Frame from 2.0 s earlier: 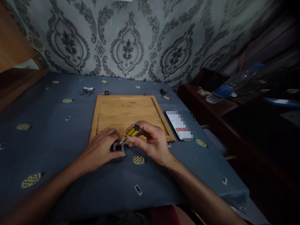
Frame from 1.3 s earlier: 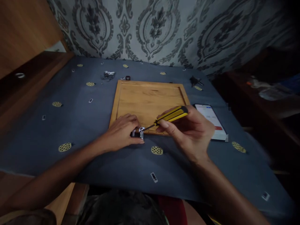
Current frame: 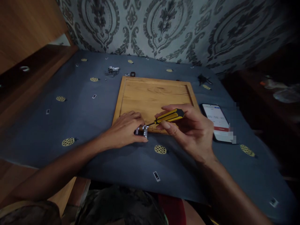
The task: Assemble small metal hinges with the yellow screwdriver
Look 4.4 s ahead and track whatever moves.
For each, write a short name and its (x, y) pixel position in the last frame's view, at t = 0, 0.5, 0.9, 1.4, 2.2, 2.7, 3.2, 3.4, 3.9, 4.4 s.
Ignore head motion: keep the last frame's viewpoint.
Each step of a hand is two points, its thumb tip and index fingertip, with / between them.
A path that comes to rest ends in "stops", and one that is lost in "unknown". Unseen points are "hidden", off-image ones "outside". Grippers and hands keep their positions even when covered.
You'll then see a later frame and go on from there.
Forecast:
yellow and black screwdriver: (165, 117) (168, 116) (161, 113) (156, 110) (167, 110) (166, 111) (165, 112) (165, 111) stops
left hand: (146, 139)/(143, 130) (147, 139)/(143, 130) (145, 138)/(146, 129) (146, 139)/(144, 130) (147, 140)/(143, 130) (147, 140)/(143, 130) (147, 140)/(143, 127) (132, 96)/(133, 95) (146, 139)/(142, 124) (146, 141)/(141, 129)
right hand: (159, 123)/(161, 114) (156, 121)/(164, 115) (151, 118)/(159, 115) (147, 116)/(152, 110) (154, 114)/(169, 113) (155, 113)/(168, 114) (154, 114)/(166, 118) (154, 115)/(165, 117) (154, 116)/(165, 116) (157, 114)/(165, 118)

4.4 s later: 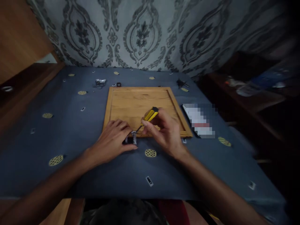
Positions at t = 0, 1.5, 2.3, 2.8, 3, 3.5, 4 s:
yellow and black screwdriver: (148, 117) (152, 117) (146, 120) (142, 120) (137, 117) (136, 117) (150, 115)
right hand: (139, 121)/(147, 123) (143, 119)/(150, 119) (139, 125)/(141, 116) (134, 124)/(143, 121) (130, 123)/(134, 115) (129, 122)/(134, 116) (144, 115)/(152, 116)

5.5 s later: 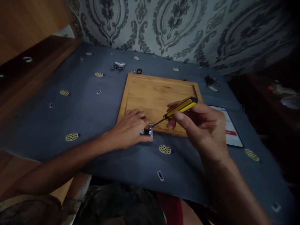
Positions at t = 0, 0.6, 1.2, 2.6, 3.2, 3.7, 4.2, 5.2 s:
yellow and black screwdriver: (177, 110) (176, 111) (182, 111) (177, 111) (187, 111) (182, 112) (180, 112) (193, 112)
right hand: (170, 113)/(170, 110) (169, 115)/(171, 110) (171, 110)/(183, 114) (169, 114)/(171, 109) (180, 109)/(186, 114) (170, 113)/(178, 115) (172, 114)/(173, 115) (189, 109)/(195, 111)

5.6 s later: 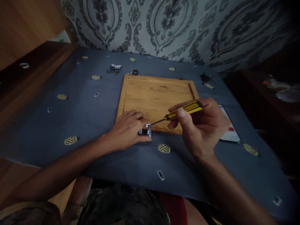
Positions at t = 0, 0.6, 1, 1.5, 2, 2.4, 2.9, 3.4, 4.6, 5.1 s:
yellow and black screwdriver: (179, 111) (176, 113) (174, 114) (172, 114) (185, 112) (178, 113) (175, 114) (176, 115) (178, 113) (174, 114)
right hand: (175, 108)/(183, 113) (168, 113)/(175, 112) (167, 115)/(171, 114) (166, 117)/(169, 112) (185, 108)/(191, 112) (175, 110)/(181, 113) (169, 113)/(170, 107) (163, 118)/(172, 117) (169, 113)/(181, 115) (168, 117)/(168, 109)

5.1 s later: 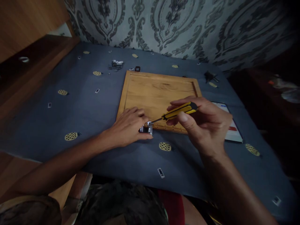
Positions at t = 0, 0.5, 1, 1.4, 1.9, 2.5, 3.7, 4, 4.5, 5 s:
yellow and black screwdriver: (178, 111) (178, 112) (179, 113) (179, 113) (186, 114) (179, 112) (177, 115) (176, 114) (191, 114) (179, 113)
right hand: (171, 114)/(172, 106) (170, 113)/(177, 111) (167, 115)/(184, 116) (177, 111)/(175, 105) (190, 117)/(188, 101) (182, 110)/(180, 103) (173, 117)/(173, 107) (174, 115)/(173, 108) (193, 111)/(194, 101) (180, 111)/(181, 106)

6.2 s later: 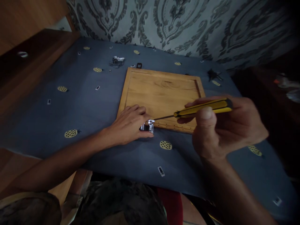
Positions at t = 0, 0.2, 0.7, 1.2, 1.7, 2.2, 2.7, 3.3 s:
yellow and black screwdriver: (195, 111) (185, 111) (180, 111) (178, 111) (183, 110) (181, 110) (178, 111) (179, 113)
right hand: (192, 109)/(195, 100) (183, 110)/(185, 104) (173, 112)/(175, 108) (168, 114)/(174, 112) (180, 111)/(186, 109) (172, 112)/(177, 111) (167, 114)/(171, 110) (163, 115)/(177, 117)

